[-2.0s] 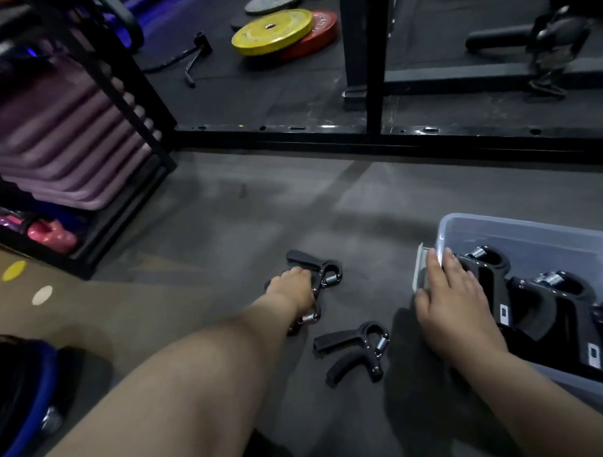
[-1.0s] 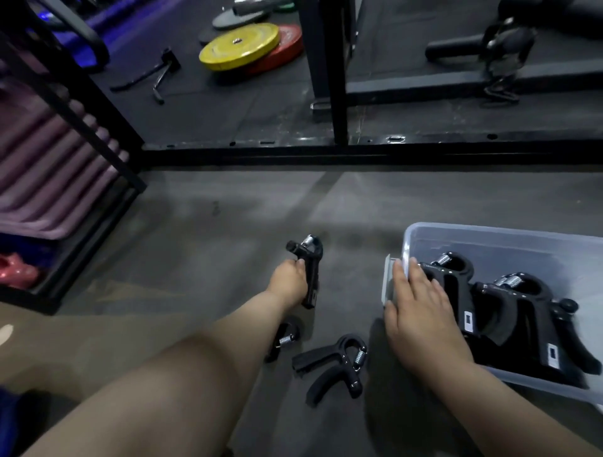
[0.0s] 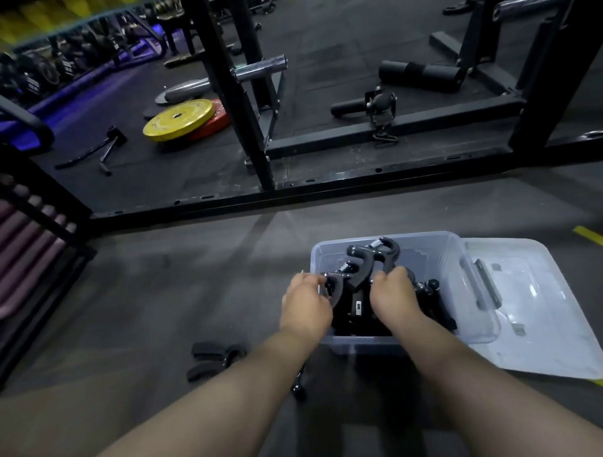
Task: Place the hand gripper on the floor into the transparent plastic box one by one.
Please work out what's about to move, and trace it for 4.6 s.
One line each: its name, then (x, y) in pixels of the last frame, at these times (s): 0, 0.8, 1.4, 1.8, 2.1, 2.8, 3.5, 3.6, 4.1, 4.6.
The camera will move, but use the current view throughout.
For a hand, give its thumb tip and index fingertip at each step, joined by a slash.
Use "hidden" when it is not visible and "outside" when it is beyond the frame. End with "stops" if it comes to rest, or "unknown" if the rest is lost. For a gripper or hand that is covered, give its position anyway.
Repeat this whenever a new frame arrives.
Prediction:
black hand gripper: (375, 262) (345, 284) (343, 282) (350, 281) stops
black hand gripper: (219, 360) (219, 360) (219, 360) (219, 360) (216, 360) (222, 345) (265, 293) (281, 287) (396, 282) (391, 289)
left hand: (315, 295)/(326, 283) (335, 306)/(323, 299) (316, 327)/(315, 300) (256, 346)/(253, 326) (212, 376)/(210, 362) (219, 354)/(214, 359) (254, 283)/(269, 294) (270, 279)/(285, 291) (348, 290)/(348, 271) (338, 309)/(348, 279)
right hand: (381, 273)/(384, 279) (342, 299)/(366, 273) (345, 291)/(363, 277) (302, 300)/(310, 270) (304, 304)/(312, 274) (307, 307)/(315, 278) (304, 285)/(306, 281) (298, 285)/(302, 285) (419, 289)/(424, 286) (399, 294)/(420, 283)

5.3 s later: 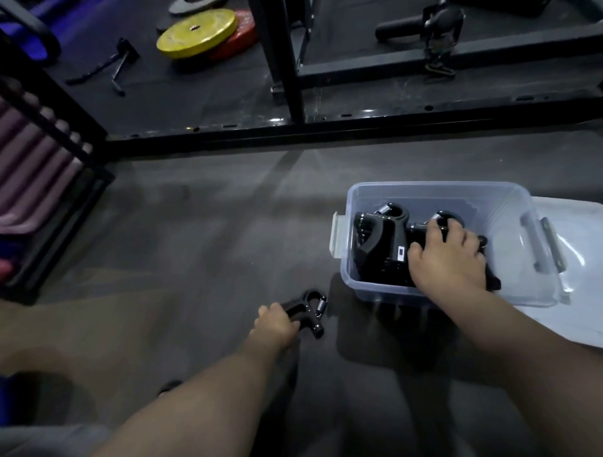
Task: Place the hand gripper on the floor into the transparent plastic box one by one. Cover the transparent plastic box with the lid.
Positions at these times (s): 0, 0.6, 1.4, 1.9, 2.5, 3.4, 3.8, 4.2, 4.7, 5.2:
black hand gripper: (303, 314) (304, 324) (372, 216) (516, 224) (481, 240) (480, 242) (484, 254) stops
translucent white box lid: (574, 266) (574, 266) (574, 266) (574, 266) (574, 266) (574, 266) (574, 266) (574, 266) (585, 282) outside
left hand: (299, 321)/(280, 314) (286, 322)/(278, 310) (373, 223)/(377, 233) (399, 221)/(407, 204) (395, 242)/(388, 220) (388, 244)/(376, 219) (382, 244)/(369, 222) (359, 233)/(352, 217) (344, 234)/(349, 213) (344, 239)/(353, 214)
right hand: (418, 243)/(435, 220) (417, 244)/(435, 220) (380, 197)/(377, 215) (494, 228)/(493, 225) (479, 263)/(489, 257) (482, 259)/(486, 250) (531, 254)/(511, 242) (571, 341)/(561, 323) (595, 350)/(569, 330) outside

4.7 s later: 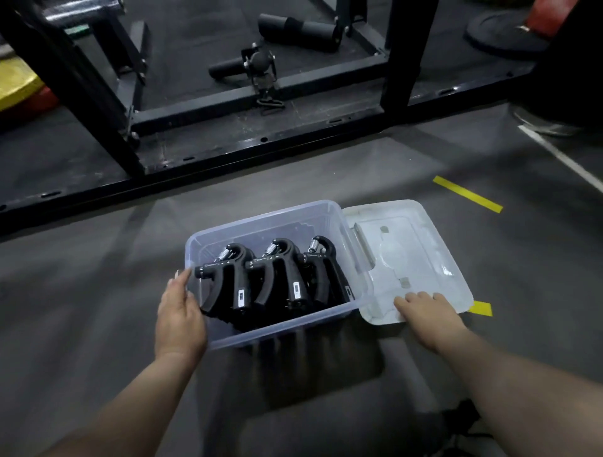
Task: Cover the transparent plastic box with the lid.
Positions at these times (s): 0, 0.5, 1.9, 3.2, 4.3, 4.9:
translucent white box lid: (407, 260) (445, 201) (269, 269) (280, 265) (269, 268) (267, 270)
left hand: (186, 294)/(189, 269) (188, 298)/(193, 268) (194, 291)/(171, 295) (200, 295)/(173, 266) (316, 262)/(301, 235) (315, 259)/(298, 229)
right hand: (421, 317)/(403, 306) (474, 217)/(482, 224) (338, 236)/(348, 222) (214, 282)/(209, 253) (333, 236)/(366, 213) (342, 242)/(352, 220)

